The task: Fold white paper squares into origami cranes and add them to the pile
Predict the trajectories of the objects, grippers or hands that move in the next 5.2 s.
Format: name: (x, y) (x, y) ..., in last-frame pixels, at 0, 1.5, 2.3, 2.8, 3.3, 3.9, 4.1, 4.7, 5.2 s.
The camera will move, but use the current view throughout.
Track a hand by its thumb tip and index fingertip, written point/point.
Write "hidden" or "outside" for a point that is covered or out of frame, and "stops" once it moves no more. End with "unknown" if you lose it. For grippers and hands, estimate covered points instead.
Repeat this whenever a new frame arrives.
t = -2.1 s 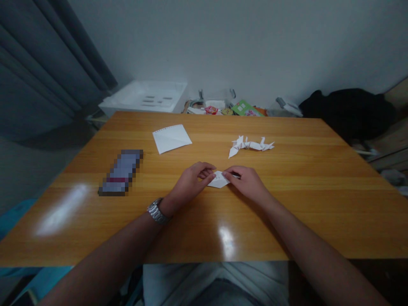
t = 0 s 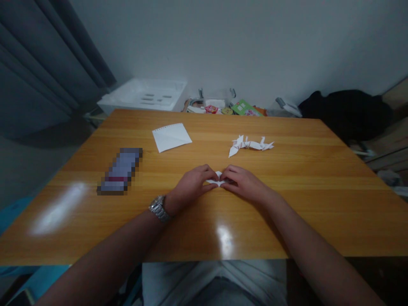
right hand: (222, 184)/(221, 184) (223, 182)/(222, 183) (223, 179)/(222, 181) (224, 182)/(222, 183) (223, 179)/(222, 181) (224, 179)/(222, 180) (224, 179)/(222, 179) (224, 189)/(219, 183) (228, 192)/(219, 184)

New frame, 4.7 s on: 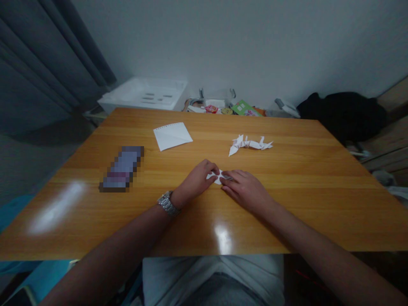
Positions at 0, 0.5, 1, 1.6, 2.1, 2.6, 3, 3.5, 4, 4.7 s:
left hand: (216, 177)/(219, 176) (213, 184)/(217, 183) (211, 189)/(217, 179) (207, 190)/(213, 182) (213, 184)/(214, 181) (213, 188)/(217, 179) (217, 191)/(219, 175) (218, 189)/(220, 177) (214, 184)/(215, 177) (206, 182)/(215, 177)

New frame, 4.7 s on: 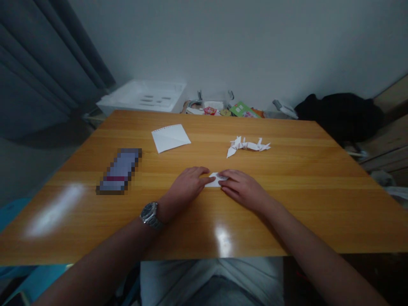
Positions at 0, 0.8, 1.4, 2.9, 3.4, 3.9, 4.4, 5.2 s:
left hand: (204, 183)/(213, 178) (216, 188)/(215, 181) (216, 186)/(215, 184) (214, 187)/(213, 183) (213, 192)/(214, 185) (214, 193)/(215, 179) (210, 193)/(213, 177) (211, 187)/(214, 175)
right hand: (224, 188)/(218, 186) (221, 187)/(219, 187) (221, 186)/(219, 185) (222, 185)/(219, 184) (222, 190)/(218, 185) (221, 194)/(214, 178) (226, 186)/(217, 178) (225, 188)/(218, 180)

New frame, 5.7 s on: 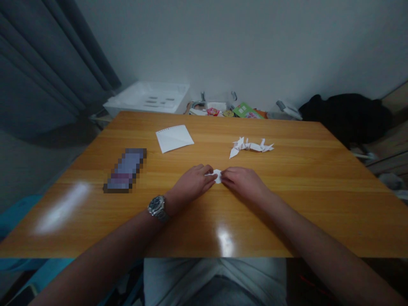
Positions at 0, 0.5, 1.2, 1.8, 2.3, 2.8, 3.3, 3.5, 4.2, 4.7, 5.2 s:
left hand: (215, 182)/(216, 179) (216, 182)/(214, 181) (215, 180)/(216, 177) (217, 174)/(219, 167) (217, 180)/(217, 179) (216, 181)/(217, 179) (220, 181)/(218, 180) (220, 181)/(218, 179) (219, 175)/(220, 174) (220, 176)/(220, 177) (217, 182)/(219, 174)
right hand: (223, 180)/(225, 182) (226, 183)/(223, 182) (224, 179)/(222, 179) (226, 173)/(225, 175) (226, 173)/(224, 174) (225, 183)/(223, 182) (224, 182)/(223, 182) (224, 180)/(224, 181) (225, 177)/(224, 177) (225, 179)/(222, 180) (226, 183)/(219, 175)

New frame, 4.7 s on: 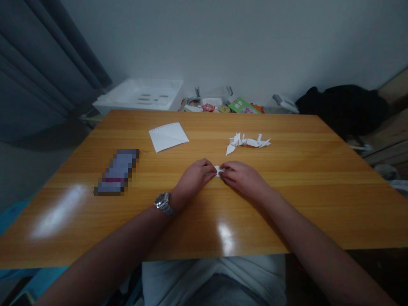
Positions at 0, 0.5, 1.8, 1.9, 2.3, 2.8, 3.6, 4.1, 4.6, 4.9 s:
left hand: (216, 174)/(217, 175) (213, 180)/(216, 172) (211, 179)/(210, 165) (211, 178)/(210, 165) (208, 176)/(213, 166) (214, 183)/(213, 172) (213, 181)/(213, 175) (214, 181)/(212, 178) (214, 178)/(213, 177) (214, 175)/(212, 177)
right hand: (222, 177)/(219, 177) (223, 181)/(216, 173) (222, 185)/(214, 179) (220, 188)/(212, 181) (221, 182)/(214, 177) (222, 181)/(214, 175) (221, 180)/(217, 177) (220, 179)/(218, 179) (219, 177)/(218, 178) (219, 175)/(218, 177)

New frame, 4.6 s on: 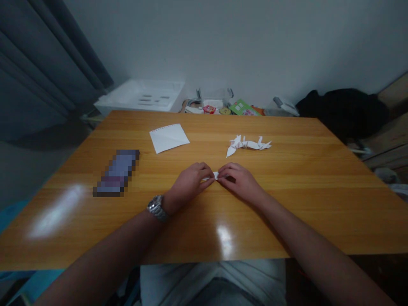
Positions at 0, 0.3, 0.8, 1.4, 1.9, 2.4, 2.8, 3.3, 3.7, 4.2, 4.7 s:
left hand: (214, 180)/(213, 179) (214, 177)/(213, 178) (214, 176)/(214, 179) (215, 179)/(215, 177) (214, 178)/(215, 175) (212, 180)/(214, 176) (211, 181)/(216, 176) (209, 184)/(215, 175) (208, 183)/(214, 177) (206, 182)/(213, 177) (210, 181)/(215, 175)
right hand: (219, 179)/(219, 180) (220, 177)/(219, 179) (220, 177)/(219, 178) (219, 175)/(219, 177) (225, 184)/(216, 176) (226, 184)/(215, 175) stops

